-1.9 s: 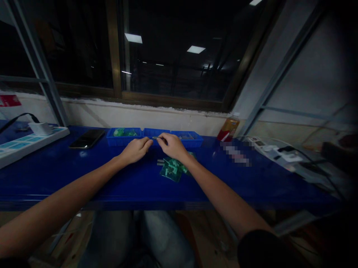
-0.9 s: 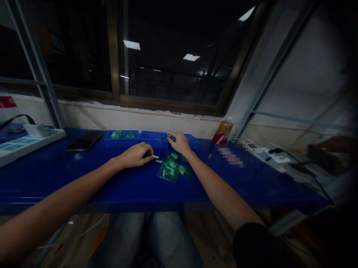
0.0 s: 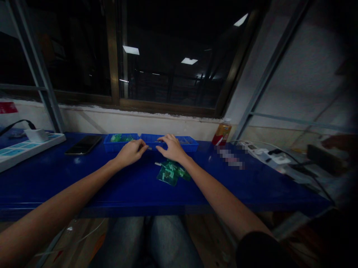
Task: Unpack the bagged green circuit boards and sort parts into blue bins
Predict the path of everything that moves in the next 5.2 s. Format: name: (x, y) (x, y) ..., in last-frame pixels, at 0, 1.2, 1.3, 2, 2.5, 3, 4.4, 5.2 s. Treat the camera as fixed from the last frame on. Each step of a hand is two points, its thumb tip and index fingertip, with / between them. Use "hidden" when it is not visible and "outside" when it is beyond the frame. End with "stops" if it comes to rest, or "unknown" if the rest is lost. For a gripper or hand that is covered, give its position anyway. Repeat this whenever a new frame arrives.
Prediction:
small metal standoff: (149, 148) (149, 146) (150, 146) (149, 145) (165, 142) hidden hidden hidden
small metal standoff: (158, 164) (158, 164) (158, 164) (158, 164) (158, 166) (158, 166) (150, 148) (150, 148)
left hand: (148, 146)/(145, 148) (148, 146)/(146, 152) (148, 146)/(146, 153) (148, 145)/(146, 152) (154, 166)/(157, 163) (156, 166)/(155, 164) (150, 150)/(150, 144) (149, 148)/(151, 145)
right hand: (157, 147)/(157, 141) (151, 150)/(150, 146) (150, 149)/(150, 147) (151, 149)/(148, 145) (165, 141)/(166, 142) (166, 142)/(166, 142) (153, 146)/(152, 147) (152, 146)/(151, 149)

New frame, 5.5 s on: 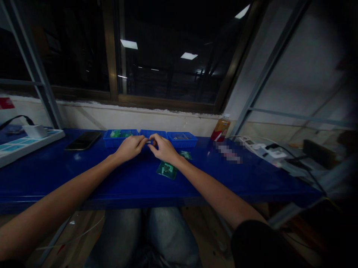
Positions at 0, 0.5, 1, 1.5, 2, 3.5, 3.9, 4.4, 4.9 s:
left hand: (146, 140)/(144, 146) (149, 143)/(150, 140) (147, 140)/(145, 145) (148, 140)/(148, 142) (148, 141)/(150, 140) (146, 146)/(146, 150) (148, 143)/(152, 140) (148, 141)/(150, 138) (148, 140)/(146, 148)
right hand: (150, 146)/(149, 140) (151, 141)/(151, 145) (150, 144)/(149, 142) (149, 144)/(150, 138) (151, 141)/(150, 141) (149, 151)/(149, 148) (151, 141)/(151, 144) (151, 140)/(151, 147) (152, 140)/(151, 138)

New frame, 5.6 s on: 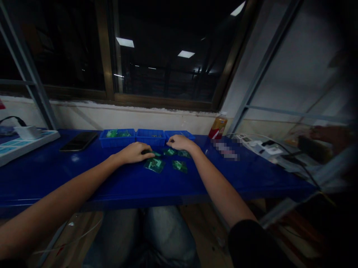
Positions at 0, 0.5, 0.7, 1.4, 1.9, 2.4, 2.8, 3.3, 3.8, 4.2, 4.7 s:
bagged green circuit board: (170, 152) (164, 149) (160, 144) (151, 138) (151, 135) (150, 136) (147, 136) (151, 137) (146, 136) (127, 122) (128, 132)
left hand: (155, 155)/(153, 154) (148, 151)/(154, 151) (143, 148)/(152, 150) (149, 137)/(147, 139) (150, 139)/(150, 141) (147, 139)/(149, 135) (145, 131)/(146, 138) (146, 139)/(149, 138) (144, 131)/(147, 140) (126, 124)/(123, 122) (128, 126)/(127, 127)
right hand: (167, 144)/(167, 146) (164, 154)/(160, 147) (163, 146)/(158, 142) (159, 139)/(151, 140) (154, 135)/(154, 141) unknown

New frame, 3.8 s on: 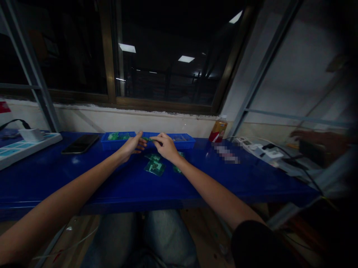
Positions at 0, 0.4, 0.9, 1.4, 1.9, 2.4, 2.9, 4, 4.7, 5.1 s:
bagged green circuit board: (147, 139) (128, 125) (129, 135) (130, 137) (130, 138) hidden hidden hidden hidden hidden
bagged green circuit board: (154, 158) (154, 158) (154, 158) (153, 158) (153, 153) (154, 143) (152, 145) (162, 138) (150, 139) (151, 136)
left hand: (145, 134)/(147, 143) (127, 127)/(125, 125) (130, 129)/(129, 130) (136, 134)/(131, 139) (134, 140)/(133, 137) (132, 142)/(135, 139) (133, 143)/(139, 139) (140, 143)/(144, 142) (150, 141)/(149, 142) (149, 139)/(146, 140)
right hand: (154, 141)/(150, 140) (154, 144)/(151, 141) (151, 153)/(151, 150) (151, 155)/(152, 151) (152, 158)/(151, 146) (154, 147)/(153, 144) (159, 144)/(150, 144) (168, 137)/(165, 137) (157, 142)/(151, 138) (152, 144)/(154, 149)

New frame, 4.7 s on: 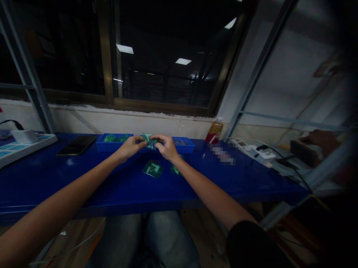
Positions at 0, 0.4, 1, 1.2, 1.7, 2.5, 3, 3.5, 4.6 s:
bagged green circuit board: (149, 141) (149, 137) (145, 133) (144, 132) (152, 139) (139, 130) (140, 137) (145, 147) (99, 123)
left hand: (149, 142)/(147, 143) (148, 140)/(145, 141) (144, 135)/(142, 135) (143, 135)/(141, 132) (144, 145)/(150, 137) (141, 134)/(140, 131) (144, 140)/(141, 136) (136, 146)/(147, 142) (96, 124)/(93, 121)
right hand: (156, 143)/(149, 139) (151, 145)/(152, 150) (150, 145)/(154, 147) (148, 148)/(150, 151) (155, 140)/(155, 142) (145, 150)/(144, 150) (144, 150)/(150, 149) (150, 140)/(148, 145) (151, 144)/(144, 144)

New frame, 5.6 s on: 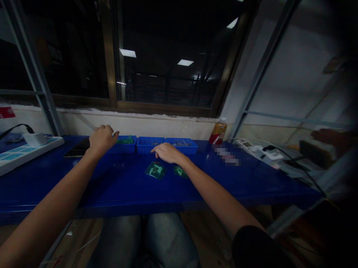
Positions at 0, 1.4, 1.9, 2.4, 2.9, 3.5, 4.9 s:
bagged green circuit board: (156, 170) (156, 170) (156, 170) (156, 170) (156, 170) (156, 170) (148, 168)
small clear plastic bag: hidden (151, 149) (149, 148) (150, 138) (147, 140) (149, 144) (177, 134)
left hand: (120, 133)/(114, 134) (150, 145)/(150, 146) (147, 143)/(148, 143) (145, 143)/(148, 145) (147, 140)/(150, 144) (148, 144)/(148, 143) (146, 167)/(149, 160)
right hand: (156, 149)/(152, 156) (154, 146)/(152, 145) (156, 147)/(149, 145) (153, 141)/(152, 143) (155, 143)/(149, 141) (152, 140)/(150, 144) (176, 133)/(174, 134)

